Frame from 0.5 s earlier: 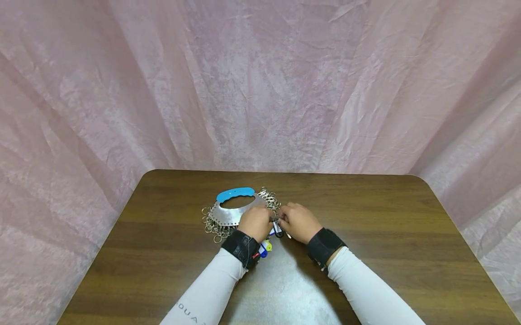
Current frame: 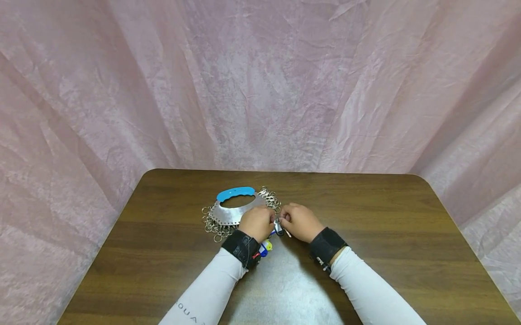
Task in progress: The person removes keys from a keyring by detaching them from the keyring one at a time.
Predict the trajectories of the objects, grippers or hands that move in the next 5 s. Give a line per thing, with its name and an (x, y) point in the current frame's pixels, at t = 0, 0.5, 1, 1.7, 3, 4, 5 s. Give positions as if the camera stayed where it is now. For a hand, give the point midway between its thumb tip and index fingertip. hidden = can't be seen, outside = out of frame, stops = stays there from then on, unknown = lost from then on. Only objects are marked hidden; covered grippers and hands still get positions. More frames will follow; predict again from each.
silver key with black tag: (280, 227) (276, 227) (273, 225) stops
left hand: (269, 224) (268, 221) (266, 215) (263, 210) (262, 208) (262, 207) (263, 214)
right hand: (280, 220) (278, 219) (275, 215) (267, 212) (268, 214) (266, 217) (270, 214)

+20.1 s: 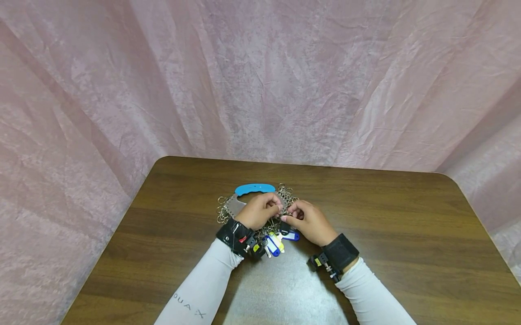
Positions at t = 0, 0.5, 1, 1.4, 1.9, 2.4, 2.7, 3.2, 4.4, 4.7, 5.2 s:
silver key with black tag: (285, 225) (285, 223) (285, 223) (286, 221) (289, 215) (299, 211) (308, 212) (329, 213) (365, 217) (371, 215) (377, 218)
right hand: (283, 217) (284, 215) (285, 215) (284, 214) (286, 210) (294, 208) (303, 208) (325, 207) (362, 210) (370, 211) (379, 212)

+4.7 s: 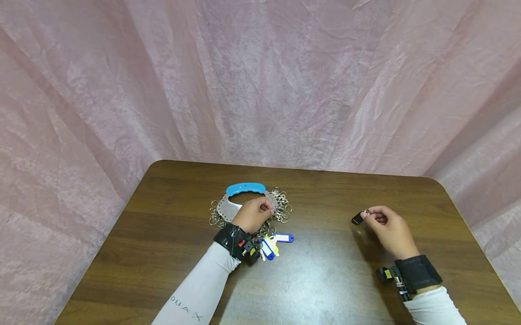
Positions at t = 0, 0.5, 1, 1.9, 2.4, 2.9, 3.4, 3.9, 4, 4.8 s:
silver key with black tag: (361, 217) (367, 219) (373, 223) (376, 224) stops
left hand: (270, 211) (270, 211) (270, 212) (274, 218) (274, 218) (274, 217) (272, 223) (272, 227) (271, 226) (268, 224)
right hand: (361, 213) (370, 214) (375, 218) (377, 224) (375, 226) (378, 218) (357, 219) (326, 221) (319, 222) (275, 233)

